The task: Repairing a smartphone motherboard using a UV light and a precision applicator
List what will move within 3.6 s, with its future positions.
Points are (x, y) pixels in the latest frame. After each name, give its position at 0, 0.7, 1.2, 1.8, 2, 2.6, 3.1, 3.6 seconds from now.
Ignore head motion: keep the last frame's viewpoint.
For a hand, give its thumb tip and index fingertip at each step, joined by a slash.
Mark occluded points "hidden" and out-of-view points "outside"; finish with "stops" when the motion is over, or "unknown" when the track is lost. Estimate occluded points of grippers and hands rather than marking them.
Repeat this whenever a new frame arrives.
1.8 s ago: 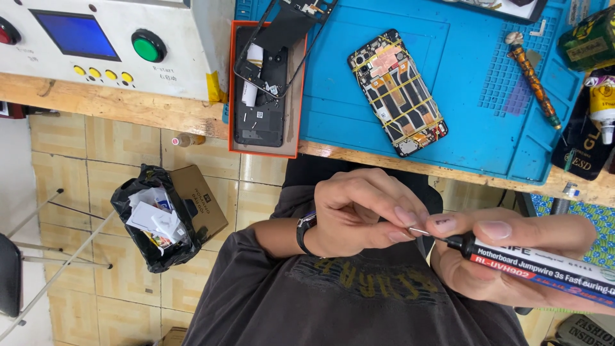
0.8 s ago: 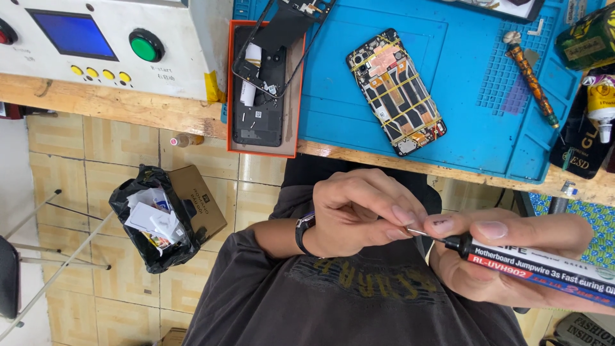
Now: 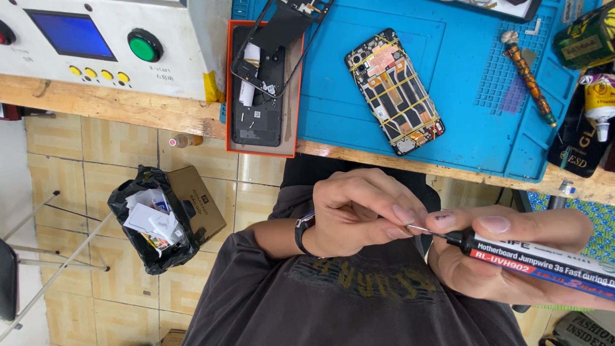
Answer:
UV curing oil syringe: (540, 264) (542, 266) (543, 266) (543, 265) (544, 266) (542, 267) outside (532, 142)
left hand: (406, 237)/(407, 216) (406, 237)/(408, 216) (410, 238)/(408, 216) (407, 240)/(405, 218) (409, 239)/(406, 218) (402, 238)/(402, 217) (369, 180)/(367, 170) (402, 134)/(401, 120)
right hand: (568, 285)/(490, 213) (590, 292)/(494, 221) (590, 298)/(498, 219) (587, 288)/(488, 217) (548, 267)/(483, 223) (567, 283)/(481, 220) (575, 170)/(606, 146) (544, 141)/(604, 88)

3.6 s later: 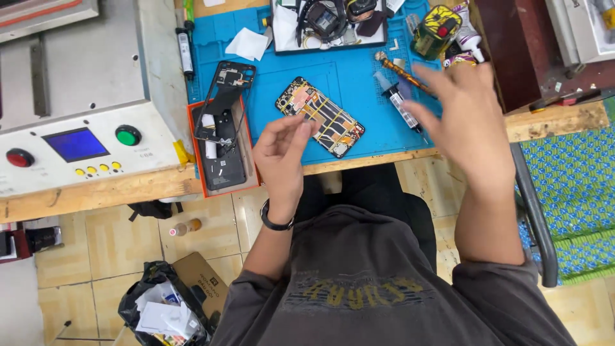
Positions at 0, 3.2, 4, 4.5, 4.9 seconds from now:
green and yellow UV lamp: (435, 33) hidden (384, 125) (381, 125) (382, 130)
left hand: (306, 128)/(302, 119) (359, 161)/(352, 149) (373, 144)/(368, 132) (376, 144)/(372, 135) (375, 151)/(371, 140)

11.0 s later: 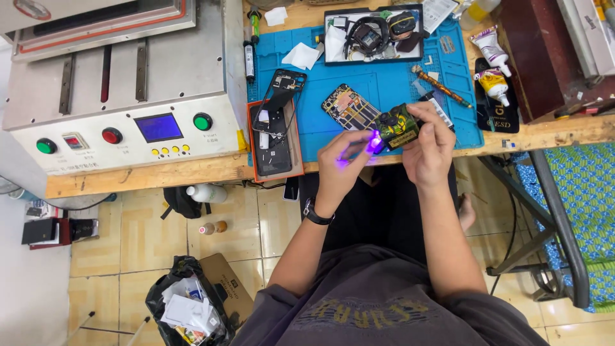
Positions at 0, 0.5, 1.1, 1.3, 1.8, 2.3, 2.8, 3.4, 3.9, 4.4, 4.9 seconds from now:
right hand: (431, 123)/(414, 109) (433, 124)/(414, 110) (438, 112)/(415, 102) (441, 114)/(418, 105) (438, 118)/(415, 108) stops

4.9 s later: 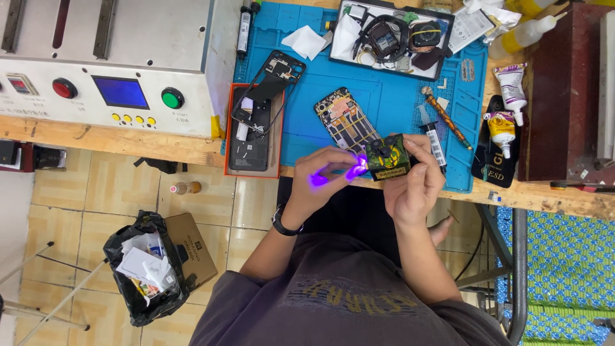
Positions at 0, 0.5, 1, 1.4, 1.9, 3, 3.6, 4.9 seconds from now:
UV curing oil syringe: (434, 143) (434, 143) (434, 143) (434, 143) (434, 143) (437, 141) (496, 246) (487, 261)
green and yellow UV lamp: (387, 158) (386, 155) (386, 158) (386, 155) (382, 152) (405, 102) stops
tiny phone component: (362, 163) (360, 166) (361, 170) (361, 165) hidden hidden hidden (385, 251)
left hand: (360, 171)/(357, 159) (363, 174)/(358, 156) (365, 178)/(353, 163) (366, 175)/(355, 157) (364, 170)/(355, 150) (360, 209)/(361, 201) (381, 248)/(384, 234) (379, 259)/(377, 240)
right hand: (426, 164)/(409, 144) (426, 167)/(410, 143) (426, 171)/(409, 146) (426, 166)/(408, 143) (428, 162)/(410, 133) (433, 160)/(447, 133) (496, 268)/(500, 224) (474, 270)/(458, 249)

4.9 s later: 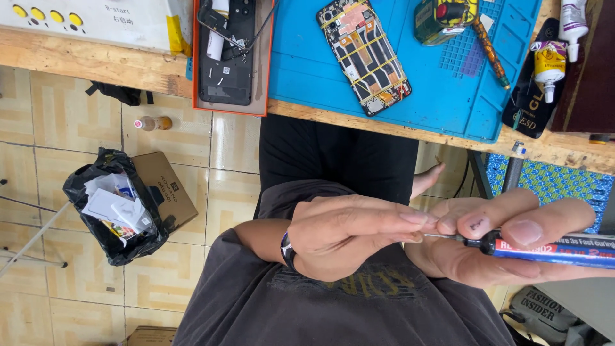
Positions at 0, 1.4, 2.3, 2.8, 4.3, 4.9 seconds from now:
UV curing oil syringe: (550, 247) (536, 250) (536, 248) (535, 246) (544, 250) (545, 249)
tiny phone component: (422, 233) (408, 235) (409, 234) (409, 231) (415, 236) (415, 236)
left hand: (410, 240)/(415, 219) (401, 251)/(402, 221) (403, 250)/(403, 220) (400, 242)/(401, 220) (406, 247)/(409, 222) (407, 248)/(408, 224)
right hand: (545, 264)/(519, 233) (525, 268)/(503, 232) (523, 266)/(511, 229) (533, 262)/(510, 228) (546, 271)/(515, 234) (544, 270)/(515, 234)

